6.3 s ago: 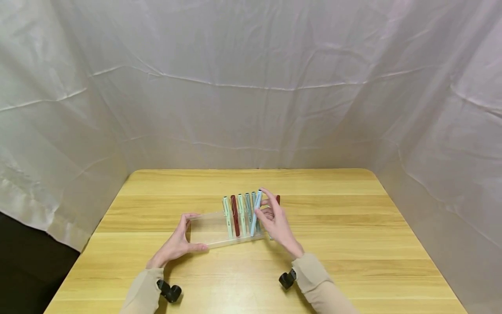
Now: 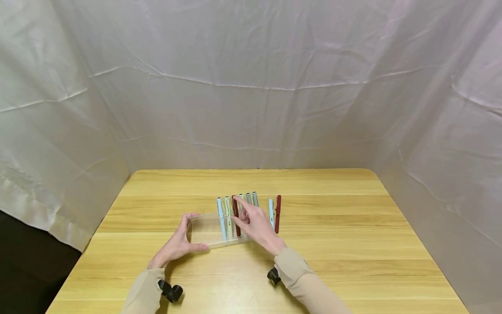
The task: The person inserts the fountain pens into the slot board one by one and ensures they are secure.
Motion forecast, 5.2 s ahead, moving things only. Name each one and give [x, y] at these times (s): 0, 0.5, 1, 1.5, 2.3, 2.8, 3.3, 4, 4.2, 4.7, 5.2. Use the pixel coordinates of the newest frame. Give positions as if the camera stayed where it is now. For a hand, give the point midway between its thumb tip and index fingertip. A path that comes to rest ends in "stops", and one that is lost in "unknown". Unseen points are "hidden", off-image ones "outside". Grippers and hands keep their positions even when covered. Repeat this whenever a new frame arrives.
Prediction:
right hand: [234, 208] [261, 208] [280, 206] [283, 205] [283, 204] [284, 206] [283, 208] [285, 209] [287, 208] [285, 203] [285, 201]

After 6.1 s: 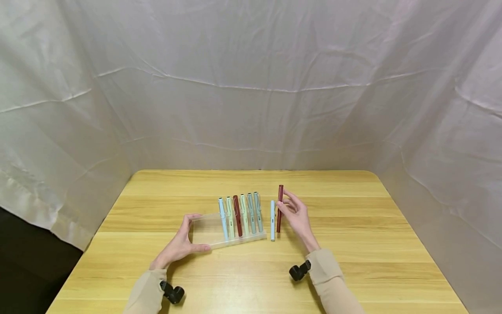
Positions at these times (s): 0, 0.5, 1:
dark red fountain pen: [280, 208] [267, 209] [252, 209]
right hand: [282, 196] [269, 198] [255, 199]

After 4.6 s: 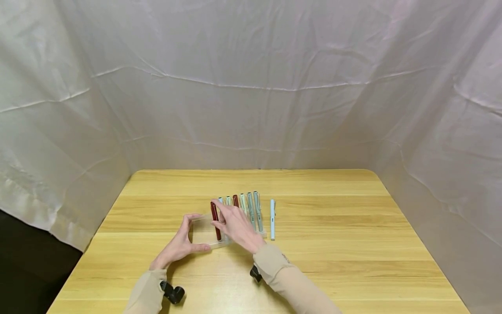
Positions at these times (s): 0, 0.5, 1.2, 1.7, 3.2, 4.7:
right hand: [213, 212] [214, 210] [213, 209] [225, 207] [277, 203] [277, 209]

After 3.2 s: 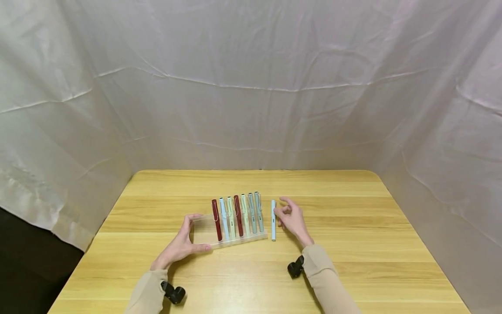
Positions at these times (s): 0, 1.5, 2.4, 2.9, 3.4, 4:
light blue fountain pen: [274, 220] [277, 223] [278, 216] [277, 211] [274, 207] [264, 208]
right hand: [278, 204] [278, 210] [279, 199] [280, 194] [277, 191] [269, 192]

